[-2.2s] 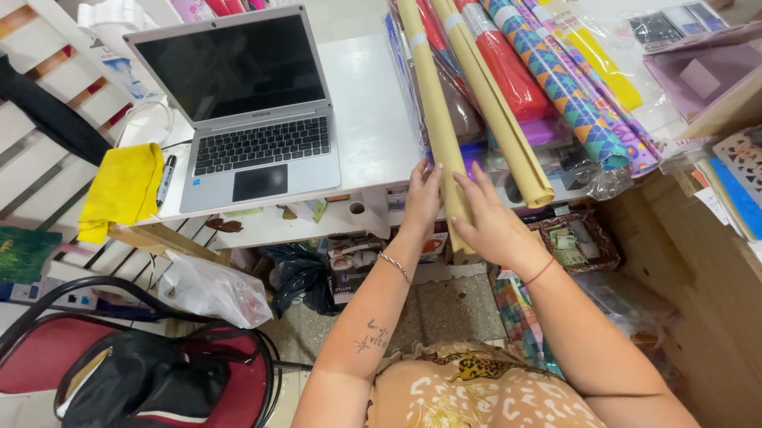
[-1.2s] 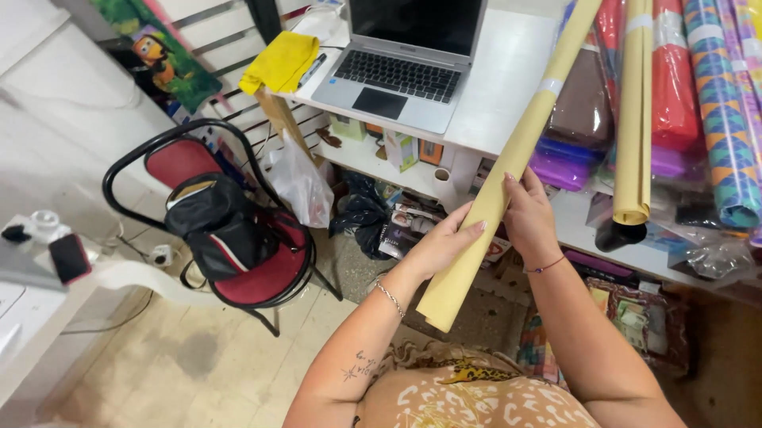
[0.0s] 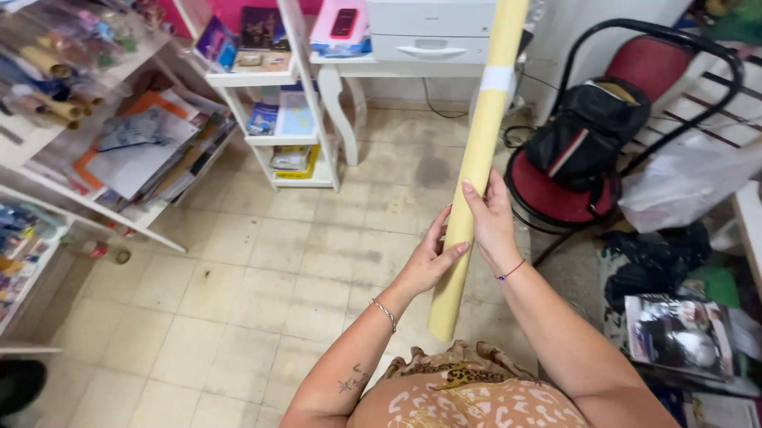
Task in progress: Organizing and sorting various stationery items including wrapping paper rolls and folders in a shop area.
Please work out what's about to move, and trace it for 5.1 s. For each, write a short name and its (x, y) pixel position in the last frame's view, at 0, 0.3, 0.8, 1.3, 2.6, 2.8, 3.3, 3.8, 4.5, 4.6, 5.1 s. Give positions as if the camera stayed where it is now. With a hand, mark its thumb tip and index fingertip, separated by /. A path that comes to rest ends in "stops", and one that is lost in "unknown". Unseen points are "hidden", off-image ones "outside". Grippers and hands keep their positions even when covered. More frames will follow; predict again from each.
tan kraft paper roll: (485, 131) (358, 144) (225, 162) (164, 151) (67, 144) (61, 135) (36, 112) (5, 93) (18, 94) (20, 96) (27, 103)
left hand: (464, 247)/(448, 208) (380, 242)/(352, 204) (271, 235)/(239, 215) (221, 196)/(190, 192) (97, 173)/(84, 174) (92, 160)/(82, 164) (55, 122)/(50, 130) (28, 104)/(22, 107) (37, 111)/(32, 107) (44, 116)/(35, 108) (65, 132)/(51, 119)
right hand: (466, 182)/(487, 163) (358, 198)/(376, 168) (239, 211)/(247, 179) (191, 183)/(193, 157) (73, 167)/(77, 150) (71, 155)/(73, 139) (54, 129)/(54, 121) (61, 141)/(45, 131) (58, 121)/(40, 114) (54, 119)/(38, 113) (61, 133)/(41, 120)

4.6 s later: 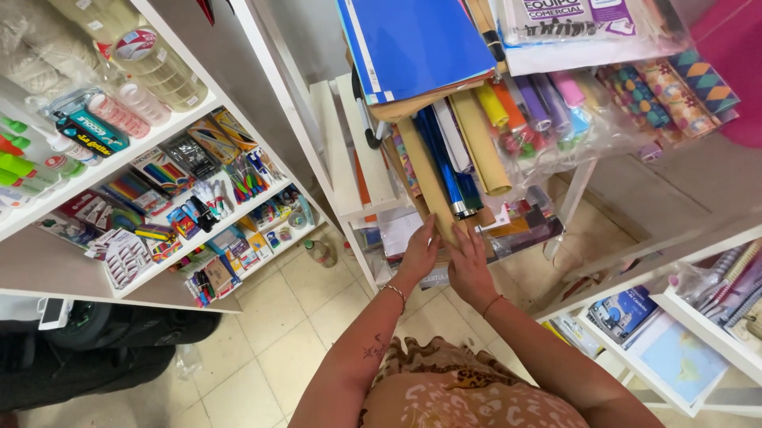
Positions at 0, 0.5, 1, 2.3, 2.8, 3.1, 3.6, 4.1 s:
left hand: (439, 235)/(435, 213) (435, 246)/(430, 217) (437, 244)/(430, 217) (587, 319)/(592, 290) outside outside outside unknown
right hand: (451, 257)/(442, 241) (441, 270)/(437, 249) (442, 255)/(436, 242) (595, 328)/(609, 302) outside outside outside unknown

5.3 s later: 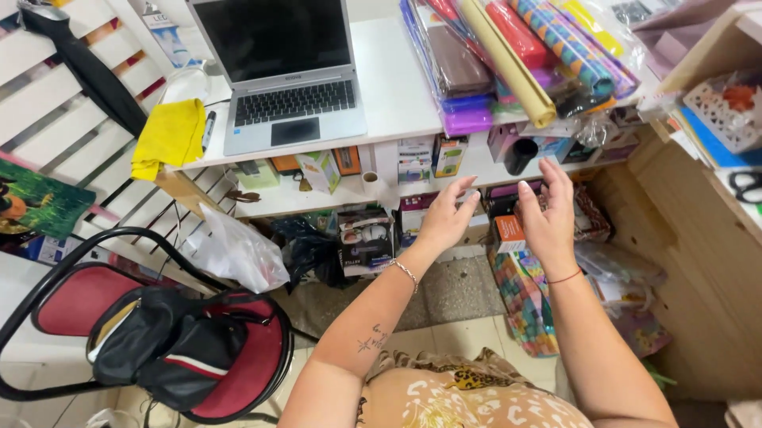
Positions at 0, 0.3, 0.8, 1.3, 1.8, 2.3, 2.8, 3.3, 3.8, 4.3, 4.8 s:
tan kraft paper roll: (502, 57) (502, 57) (500, 28) (504, 43) (460, 101) (282, 314) outside outside hidden hidden hidden
left hand: (479, 195)/(474, 177) (506, 127)/(492, 116) (515, 74)/(496, 70) (509, 107)/(475, 104) (486, 214)/(449, 190) (411, 415)/(359, 389) outside outside outside outside unknown
right hand: (521, 186)/(539, 162) (555, 124)/(562, 106) (524, 104)/(531, 87) (513, 150)/(521, 117) (464, 176)/(455, 161) (370, 406)/(347, 360) outside outside outside outside unknown

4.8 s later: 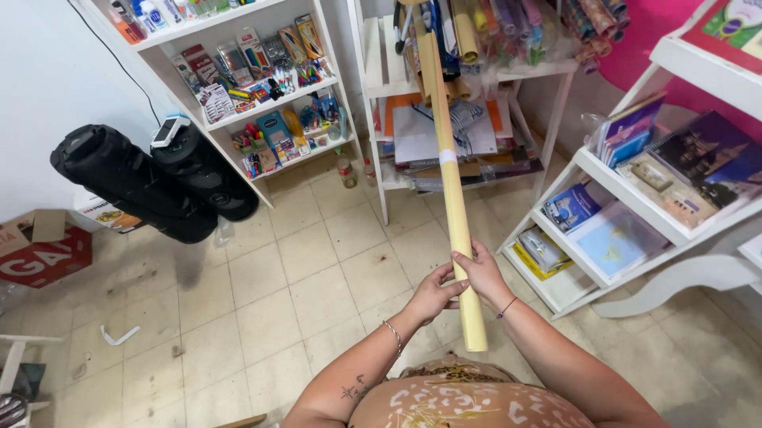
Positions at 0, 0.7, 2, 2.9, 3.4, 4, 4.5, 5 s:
tan kraft paper roll: (451, 184) (441, 117) (435, 49) stops
left hand: (470, 281)/(458, 262) (457, 180)/(450, 175) (446, 67)/(436, 71) (440, 66)/(436, 56) (440, 71)/(438, 62) (429, 72)/(431, 64) (468, 81)/(474, 76) (544, 149)/(555, 143)
right hand: (452, 252)/(471, 238) (442, 161)/(457, 156) (439, 101)/(438, 79) (443, 97)/(440, 83) (435, 93)/(437, 74) (431, 81)/(435, 68) (463, 88)/(471, 79) (532, 137)/(547, 130)

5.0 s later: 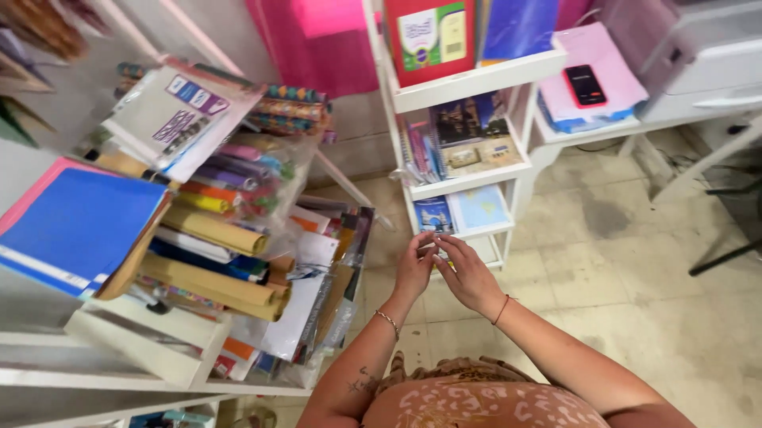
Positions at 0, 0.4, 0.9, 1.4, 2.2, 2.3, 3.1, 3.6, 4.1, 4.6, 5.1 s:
left hand: (437, 246)/(432, 232) (591, 250)/(589, 234) outside outside outside outside unknown
right hand: (435, 260)/(434, 241) (605, 258)/(602, 243) outside outside outside outside unknown

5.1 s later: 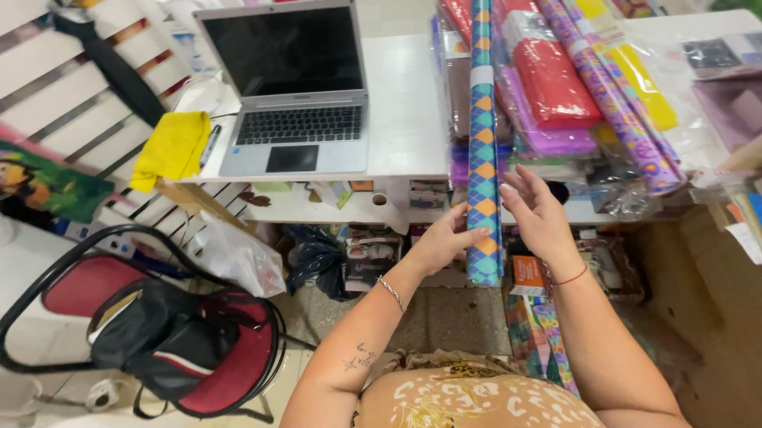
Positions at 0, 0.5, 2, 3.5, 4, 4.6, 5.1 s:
blue and orange argyle wrapping paper roll: (482, 125) (373, 147) outside hidden hidden hidden hidden
left hand: (494, 232)/(480, 203) (417, 275)/(388, 239) outside unknown
right hand: (503, 189)/(517, 168) (378, 214)/(392, 180) outside unknown

